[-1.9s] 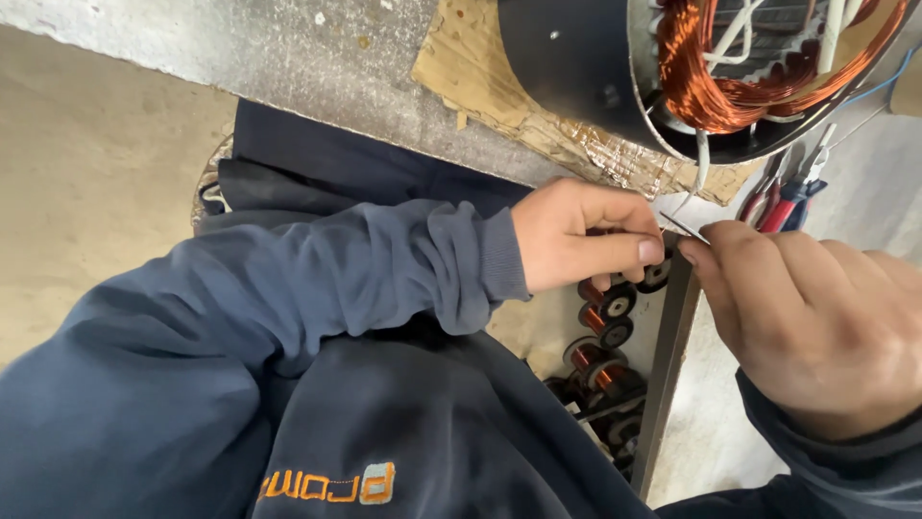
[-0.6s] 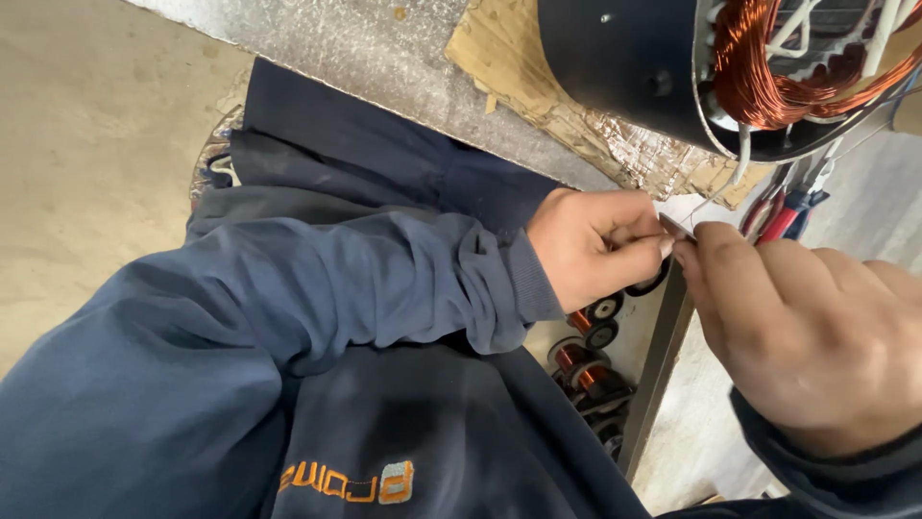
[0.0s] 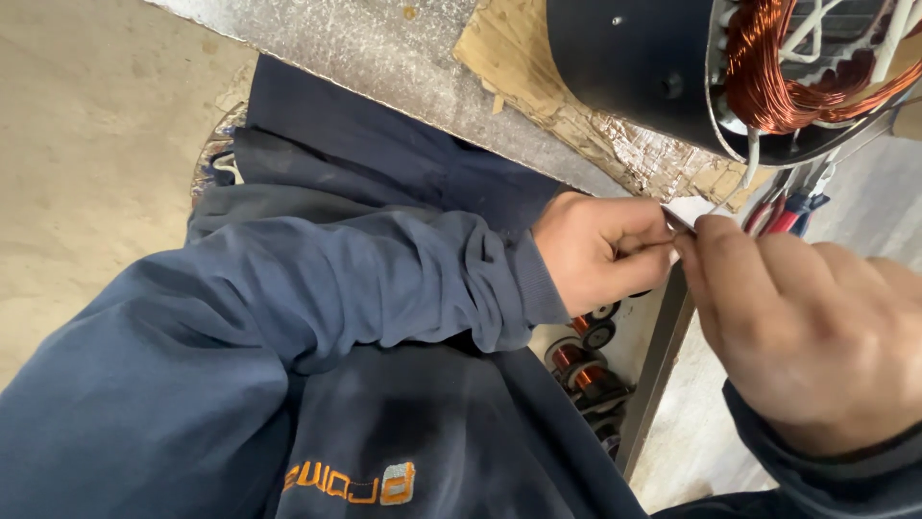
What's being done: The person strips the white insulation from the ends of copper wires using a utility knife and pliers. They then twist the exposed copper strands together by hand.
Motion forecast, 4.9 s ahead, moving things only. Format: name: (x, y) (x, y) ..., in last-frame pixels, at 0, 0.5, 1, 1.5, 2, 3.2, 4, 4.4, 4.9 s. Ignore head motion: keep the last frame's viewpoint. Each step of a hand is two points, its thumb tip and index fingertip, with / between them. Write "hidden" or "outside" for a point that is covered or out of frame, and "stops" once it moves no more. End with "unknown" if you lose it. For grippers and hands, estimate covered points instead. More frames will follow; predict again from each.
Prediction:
small metal knife blade: (680, 221) (679, 230) (790, 277) (698, 234) (658, 275) (586, 281) (612, 221) (633, 222) (657, 222)
white-sleeved copper wire lead: (751, 174) (753, 172) (742, 174) (732, 168) (737, 173) (693, 206) (644, 194) (675, 196) (657, 211)
left hand: (668, 254)/(657, 253) (661, 261)/(649, 256) (642, 243)/(628, 247) (650, 236)/(683, 235) (624, 274)/(656, 266) (589, 268)/(595, 267) (610, 252)/(597, 264) (608, 261)/(587, 272) (647, 267)/(622, 269)
right hand: (690, 252)/(724, 229) (688, 251)/(721, 239) (772, 303)/(782, 295) (702, 249)/(731, 245) (663, 275)/(688, 279) (577, 302)/(591, 281) (608, 237)/(624, 208) (630, 222)/(654, 192) (667, 252)/(637, 194)

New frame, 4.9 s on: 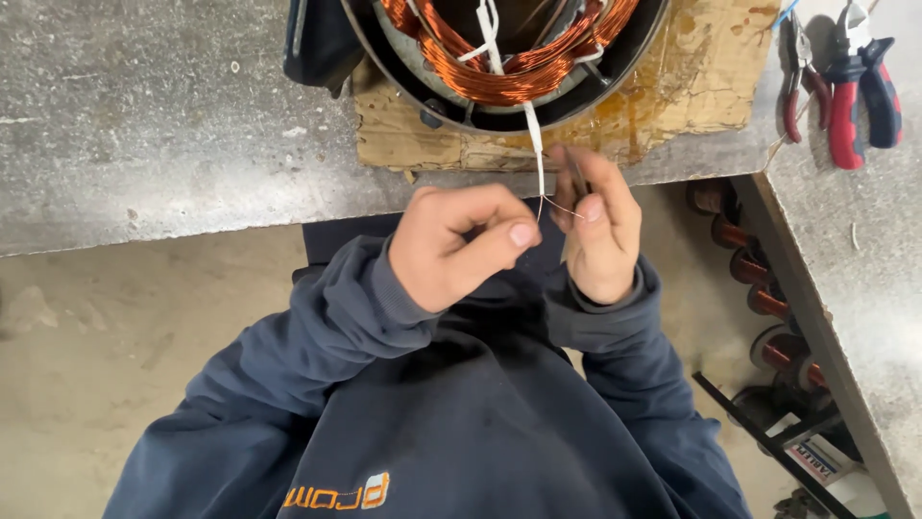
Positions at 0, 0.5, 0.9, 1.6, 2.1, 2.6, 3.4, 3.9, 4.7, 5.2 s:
small metal knife blade: (576, 174) (583, 229) (558, 273) (587, 306) (591, 272) (531, 301) (581, 235) (528, 196) (509, 188) (505, 194)
white-sleeved copper wire lead: (540, 170) (534, 175) (525, 173) (539, 179) (538, 178) (521, 177) (518, 172) (523, 150) (535, 141) (540, 140)
left hand: (528, 230)/(521, 241) (522, 238)/(515, 231) (486, 209)/(474, 205) (485, 268)/(480, 268) (488, 227)/(494, 201) (470, 226)/(470, 194) (485, 250)/(485, 261) (484, 243)/(480, 247) (479, 239)/(472, 243) (479, 230)/(470, 234)
right hand: (587, 200)/(555, 156) (533, 230)/(549, 197) (529, 215)/(545, 215) (538, 258)/(559, 257) (540, 243)/(568, 223) (501, 236)/(523, 238) (567, 256)/(563, 190) (527, 197)/(526, 172) (532, 191)/(511, 166) (525, 200)/(509, 175)

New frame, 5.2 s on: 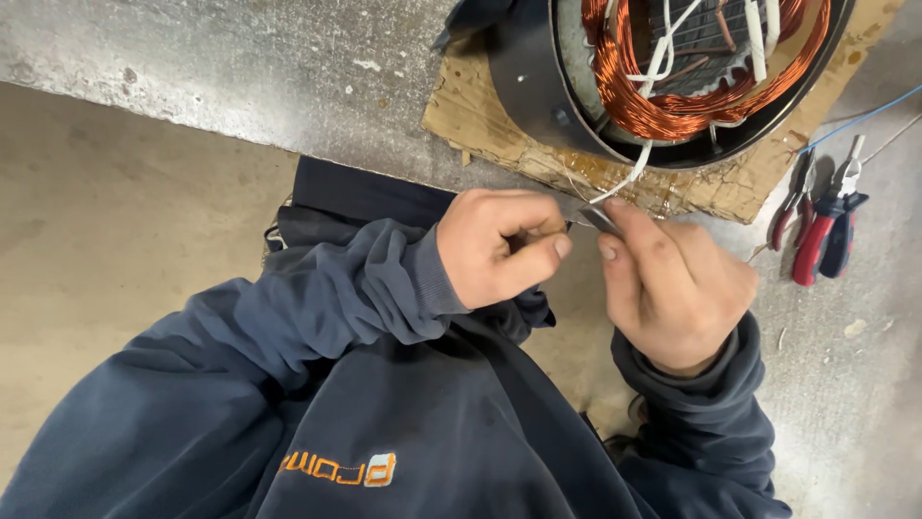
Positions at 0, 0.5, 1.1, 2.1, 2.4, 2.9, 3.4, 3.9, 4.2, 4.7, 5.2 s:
small metal knife blade: (596, 219) (609, 224) (592, 214) (575, 224) (586, 216) (578, 220) (573, 231) (634, 264) (688, 290) (614, 237) (607, 234)
white-sleeved copper wire lead: (628, 180) (625, 179) (630, 177) (627, 175) (629, 173) (627, 176) (631, 179) (653, 200) (653, 200) (643, 194) (630, 185)
left hand: (563, 245)/(543, 245) (566, 229)/(536, 222) (561, 249)/(544, 229) (550, 244)/(526, 230) (548, 243)/(522, 236) (547, 241)/(522, 232) (547, 243)/(522, 236) (544, 232)/(533, 226) (594, 264)/(577, 266) (608, 261)/(609, 269) (596, 253)/(579, 267)
right hand: (609, 230)/(615, 204) (616, 231)/(628, 213) (606, 229)/(611, 212) (595, 240)/(594, 221) (596, 239)/(595, 220) (594, 242)/(590, 227) (592, 242)/(594, 229) (628, 274)/(652, 251) (664, 319)/(702, 261) (616, 248)/(620, 217) (609, 236)/(621, 213)

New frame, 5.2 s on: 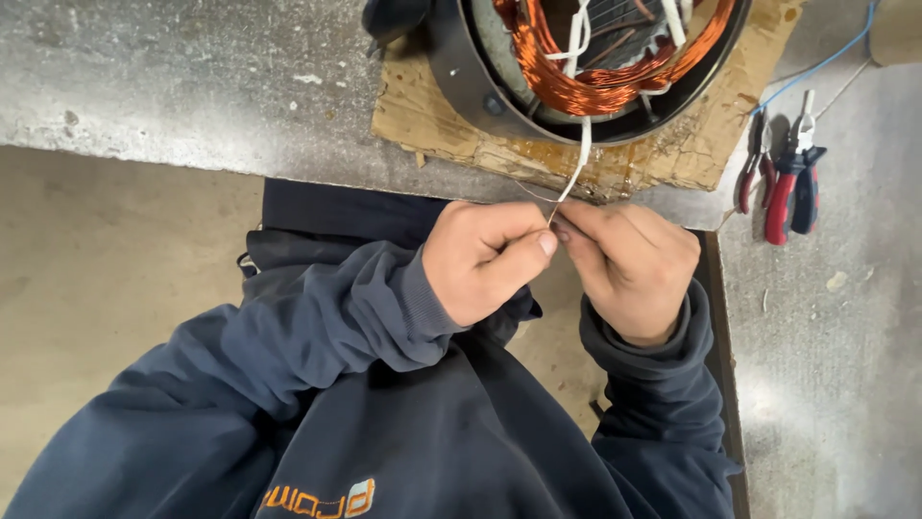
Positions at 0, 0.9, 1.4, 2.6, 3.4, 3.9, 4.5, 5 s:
small metal knife blade: (563, 221) (550, 199) (533, 214) (544, 203) (560, 246) (567, 227) (588, 222) (590, 223)
white-sleeved copper wire lead: (578, 170) (565, 164) (567, 167) (580, 174) (595, 185) (585, 190) (608, 222) (616, 232)
left hand: (551, 242)/(538, 257) (529, 230)/(525, 268) (518, 229)/(525, 262) (518, 230)/(524, 261) (487, 224)/(486, 247) (595, 191)/(655, 187) (628, 223)/(678, 221) (627, 242)/(677, 232)
right hand: (567, 223)/(574, 199) (555, 206)/(564, 187) (549, 226)/(544, 194) (543, 206)/(549, 183) (547, 249)/(548, 232) (565, 243)/(555, 218) (600, 238)/(567, 212) (602, 240)/(566, 203)

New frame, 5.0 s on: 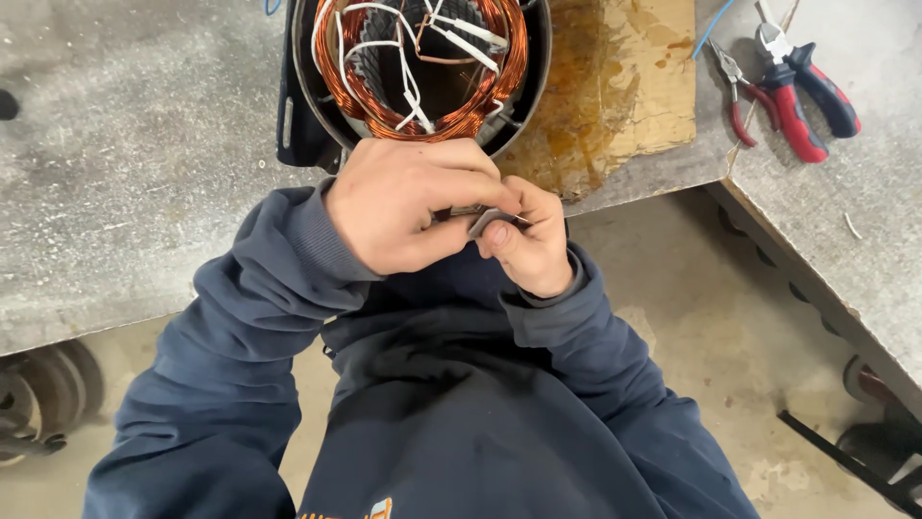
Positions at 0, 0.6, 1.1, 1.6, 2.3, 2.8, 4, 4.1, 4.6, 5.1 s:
small metal knife blade: (494, 221) (500, 234) (504, 245) (499, 231) (506, 295) (480, 273) (501, 231) (501, 233) (508, 232) (537, 227)
white-sleeved copper wire lead: (516, 218) (478, 182) (494, 215) (509, 228) (477, 215) hidden (505, 212) (505, 217) (511, 222) (491, 206)
left hand: (473, 224)/(509, 197) (481, 269)/(520, 254) (450, 224)/(501, 199) (471, 227)/(517, 224) (446, 220)/(505, 181) (466, 221)/(487, 201) (475, 224)/(489, 204) (477, 235)/(491, 211) (488, 258)/(489, 216) (489, 269)/(491, 241)
right hand: (496, 230)/(479, 213) (503, 265)/(508, 262) (500, 264)/(506, 260) (514, 242)/(474, 210) (534, 287)/(514, 285) (501, 265)/(482, 263) (518, 224)/(486, 235) (519, 228)/(484, 216) (520, 236)/(494, 221) (534, 248)/(505, 236)

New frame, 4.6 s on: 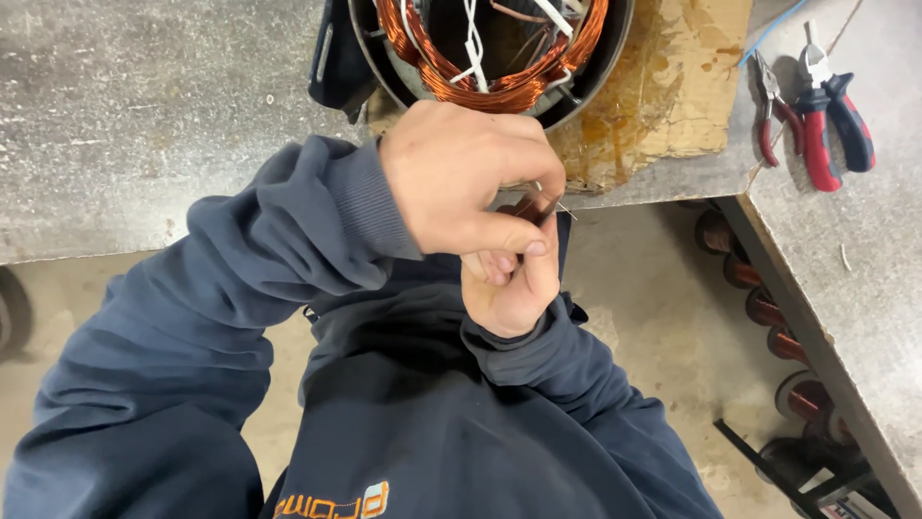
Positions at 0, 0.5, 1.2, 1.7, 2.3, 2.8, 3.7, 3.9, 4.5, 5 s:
small metal knife blade: (540, 215) (577, 214) (639, 214) (515, 176) (464, 187) (470, 185) (551, 195) (580, 147) hidden hidden
white-sleeved copper wire lead: (559, 205) (538, 184) (509, 157) (496, 141) (498, 139) (495, 141) (511, 151) (518, 158) (503, 170) (522, 205)
left hand: (533, 240)/(538, 194) (536, 251)/(540, 221) (507, 257)/(534, 252) (491, 216)/(514, 238) (496, 214)/(513, 241) (499, 217)/(514, 244) (512, 253)/(528, 271) (474, 174)/(527, 189) (501, 207)/(510, 244) (497, 261)/(496, 286)
right hand: (551, 221)/(527, 201) (564, 236)/(537, 218) (674, 229)/(650, 186) (522, 191)/(507, 146) (490, 179)/(462, 171) (498, 178)/(443, 168) (586, 195)/(535, 189) (572, 149)/(574, 115) (540, 140)/(565, 119) (554, 154)/(575, 129)

